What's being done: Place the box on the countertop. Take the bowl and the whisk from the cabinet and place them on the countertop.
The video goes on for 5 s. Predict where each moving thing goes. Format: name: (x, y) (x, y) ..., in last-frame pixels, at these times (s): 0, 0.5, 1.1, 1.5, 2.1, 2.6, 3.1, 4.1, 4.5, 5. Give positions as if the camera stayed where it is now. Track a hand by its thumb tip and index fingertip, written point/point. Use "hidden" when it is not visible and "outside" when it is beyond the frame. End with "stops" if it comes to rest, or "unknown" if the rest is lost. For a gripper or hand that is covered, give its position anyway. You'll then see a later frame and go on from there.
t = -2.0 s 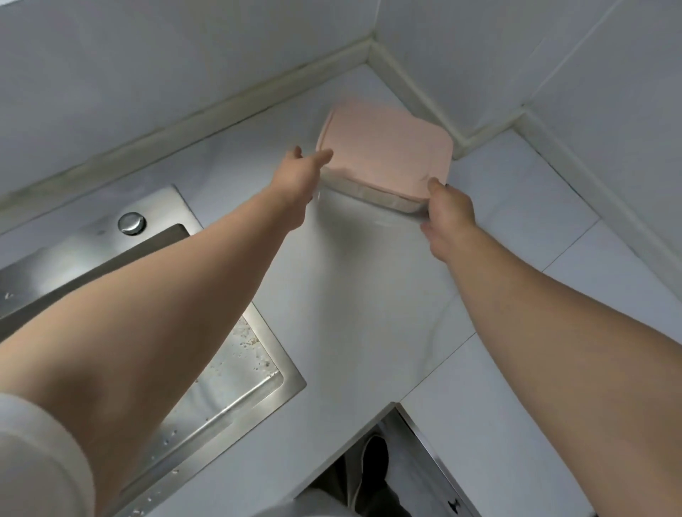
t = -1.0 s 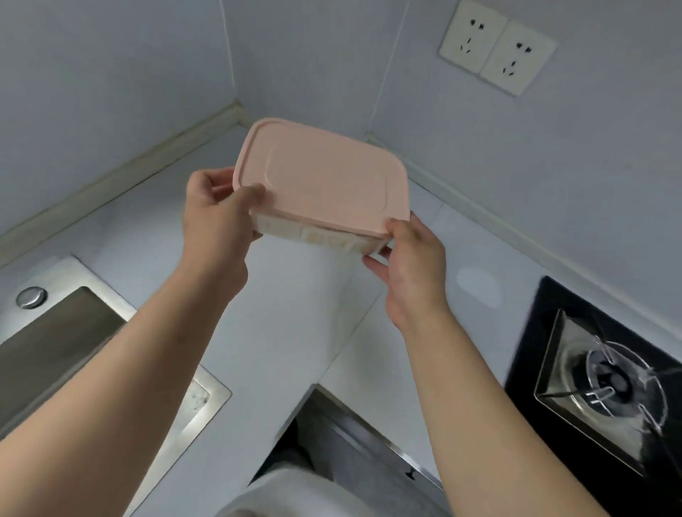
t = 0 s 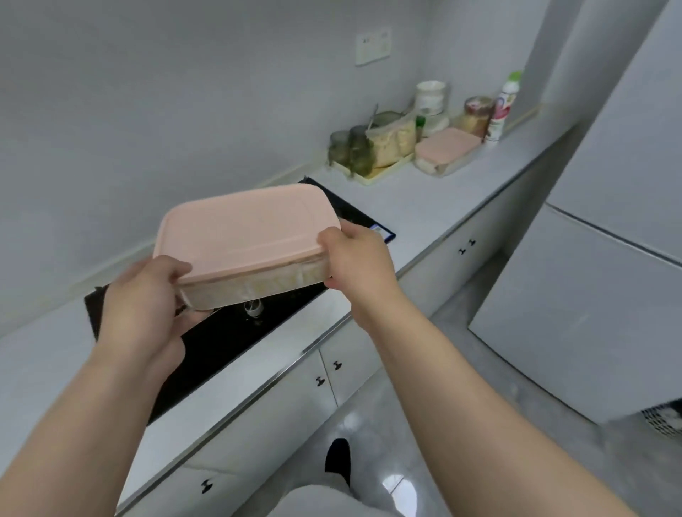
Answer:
clear food box with pink lid: (248, 243) (419, 159) (472, 119) (461, 106) (456, 121) (460, 118) (488, 98) (488, 98) hidden hidden
left hand: (185, 261)/(183, 257) (373, 161)/(372, 161) (450, 133)/(447, 129) (454, 123)/(448, 119) (454, 137)/(445, 133) (461, 124)/(431, 140) (471, 117)/(454, 112) outside outside outside
right hand: (329, 240)/(316, 244) (476, 164)/(467, 176) (515, 117)/(505, 116) (494, 96)/(483, 103) (484, 114)/(475, 117) (488, 111)/(485, 116) (496, 98)/(491, 105) outside outside outside

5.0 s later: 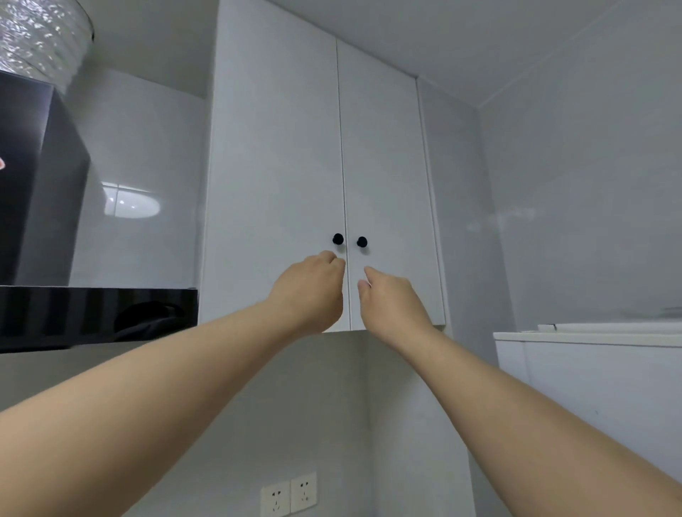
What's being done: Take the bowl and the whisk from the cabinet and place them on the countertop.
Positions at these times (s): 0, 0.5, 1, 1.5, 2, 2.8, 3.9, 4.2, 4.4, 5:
white left-hinged cabinet door: (275, 171) (284, 182) (278, 183) (284, 170) (293, 159) (218, 114) (141, 233) stops
white right-hinged cabinet door: (388, 192) (388, 192) (388, 192) (388, 192) (388, 192) (388, 192) (389, 201) (392, 198) (403, 200) (411, 214)
left hand: (328, 284)/(332, 275) (327, 264)/(338, 245) (335, 258)/(340, 248) (349, 240)/(348, 242) (354, 201)/(347, 208) (206, 186)/(220, 151) (334, 321)/(343, 291) (355, 322)/(363, 304) (395, 331)/(413, 304) (392, 308)/(411, 302)
right hand: (372, 283)/(373, 299) (374, 310)/(377, 280) (373, 297)/(383, 270) (377, 294)/(376, 287) (363, 240)/(355, 245) (219, 238)/(196, 252) (357, 245)/(349, 243) (377, 235)/(371, 237) (391, 226)/(398, 225) (416, 317)/(420, 287)

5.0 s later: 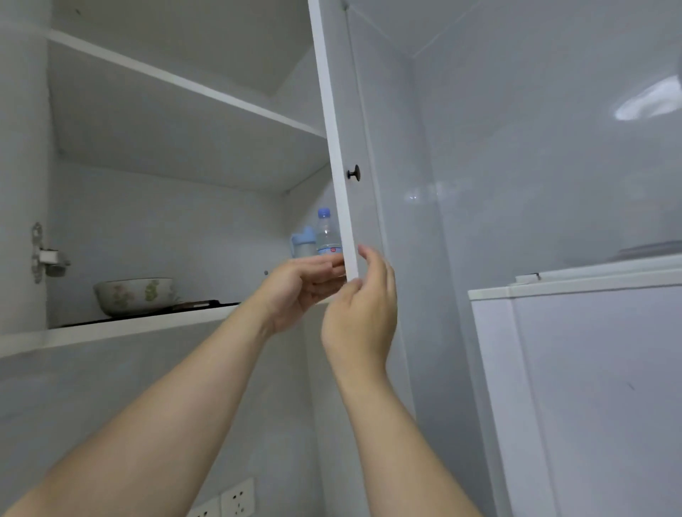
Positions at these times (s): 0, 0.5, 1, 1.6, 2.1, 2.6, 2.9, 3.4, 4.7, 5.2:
white right-hinged cabinet door: (350, 139) (383, 149) (416, 169) (418, 195) stops
white bowl with leaf pattern: (135, 296) (135, 296) (135, 296) (135, 296) (135, 296) (169, 293) (164, 295) (157, 293) (173, 237) (217, 253)
wire whisk with orange handle: (183, 302) (183, 302) (183, 302) (183, 302) (183, 302) (183, 302) (194, 303) (199, 298) (254, 208) (272, 220)
left hand: (330, 275)/(354, 265) (409, 253)/(421, 251) (276, 310)/(298, 313) (213, 282)/(225, 284) (134, 273)/(121, 253) (149, 287)/(141, 273) (157, 293)/(143, 288) (133, 286)/(144, 292) (147, 209)/(149, 232) (180, 221)/(203, 246)
right hand: (361, 282)/(365, 243) (413, 286)/(410, 290) (441, 287)/(433, 291) (374, 288)/(382, 283) (220, 257)/(222, 251) (180, 282)/(167, 295) (183, 295)/(200, 304) (212, 298)/(217, 295) (272, 247)/(269, 239) (310, 272)/(307, 264)

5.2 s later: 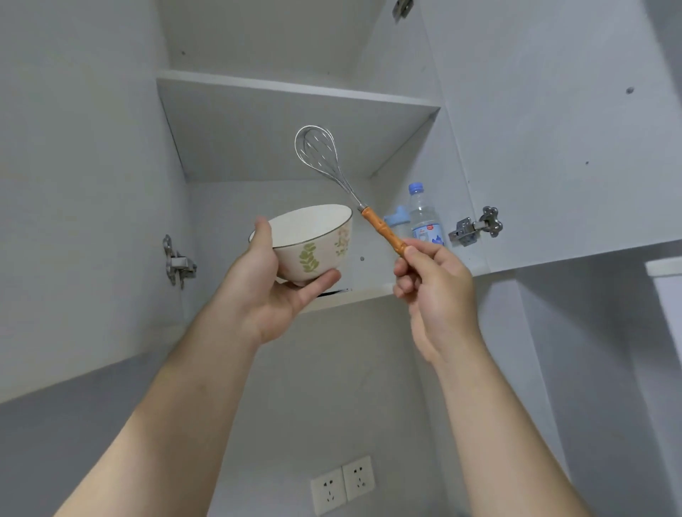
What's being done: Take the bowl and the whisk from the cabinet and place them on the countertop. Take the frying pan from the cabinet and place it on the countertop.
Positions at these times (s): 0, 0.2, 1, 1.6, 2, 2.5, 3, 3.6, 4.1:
white bowl with leaf pattern: (306, 243) (311, 259) outside outside outside outside outside outside outside
wire whisk with orange handle: (357, 201) (374, 223) outside outside outside outside outside outside outside
left hand: (271, 216)/(296, 238) (274, 229)/(306, 252) outside outside outside outside outside outside (378, 390)/(381, 387)
right hand: (404, 253)/(400, 245) (433, 277)/(427, 270) outside outside outside outside outside outside (433, 388)/(442, 409)

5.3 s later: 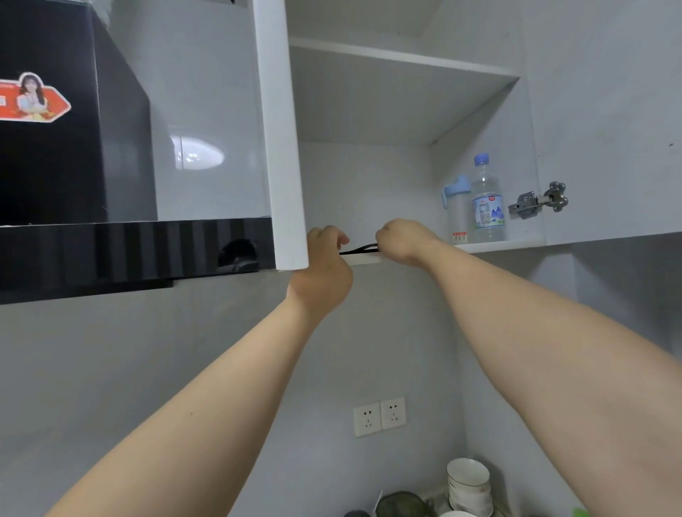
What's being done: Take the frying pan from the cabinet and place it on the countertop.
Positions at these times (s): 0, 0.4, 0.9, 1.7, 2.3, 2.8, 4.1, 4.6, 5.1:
flat black two-handled frying pan: (357, 250) (372, 249) (385, 244) (441, 272) (481, 328) outside outside outside outside
left hand: (326, 256)/(339, 240) (340, 246)/(361, 276) (348, 245)/(362, 255) (377, 305)/(383, 295) (404, 386)/(410, 371) outside outside outside outside
right hand: (387, 234)/(387, 247) (428, 231)/(439, 241) (417, 258)/(410, 248) (462, 366)/(449, 351) (512, 477)/(491, 449) outside outside outside outside

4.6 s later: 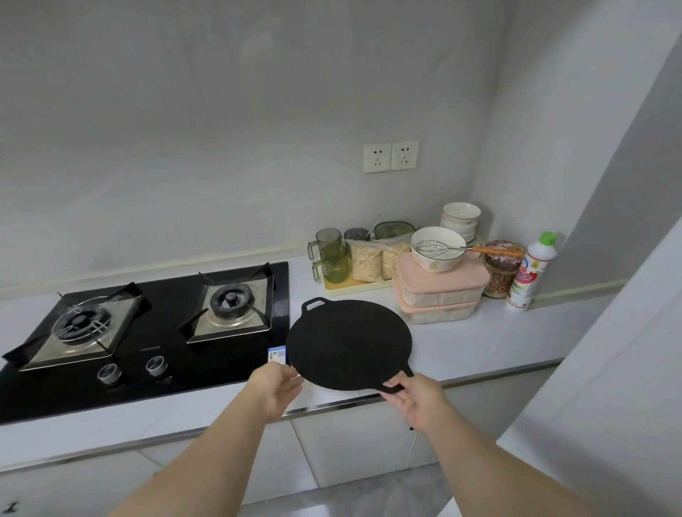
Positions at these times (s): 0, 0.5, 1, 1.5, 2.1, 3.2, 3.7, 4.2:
left hand: (292, 379)/(292, 373) (284, 367)/(286, 366) (287, 349)/(287, 343) (306, 262)/(309, 248) unknown
right hand: (393, 383)/(388, 379) (396, 381)/(388, 380) (387, 388)/(388, 384) (402, 328)/(399, 327) outside outside unknown

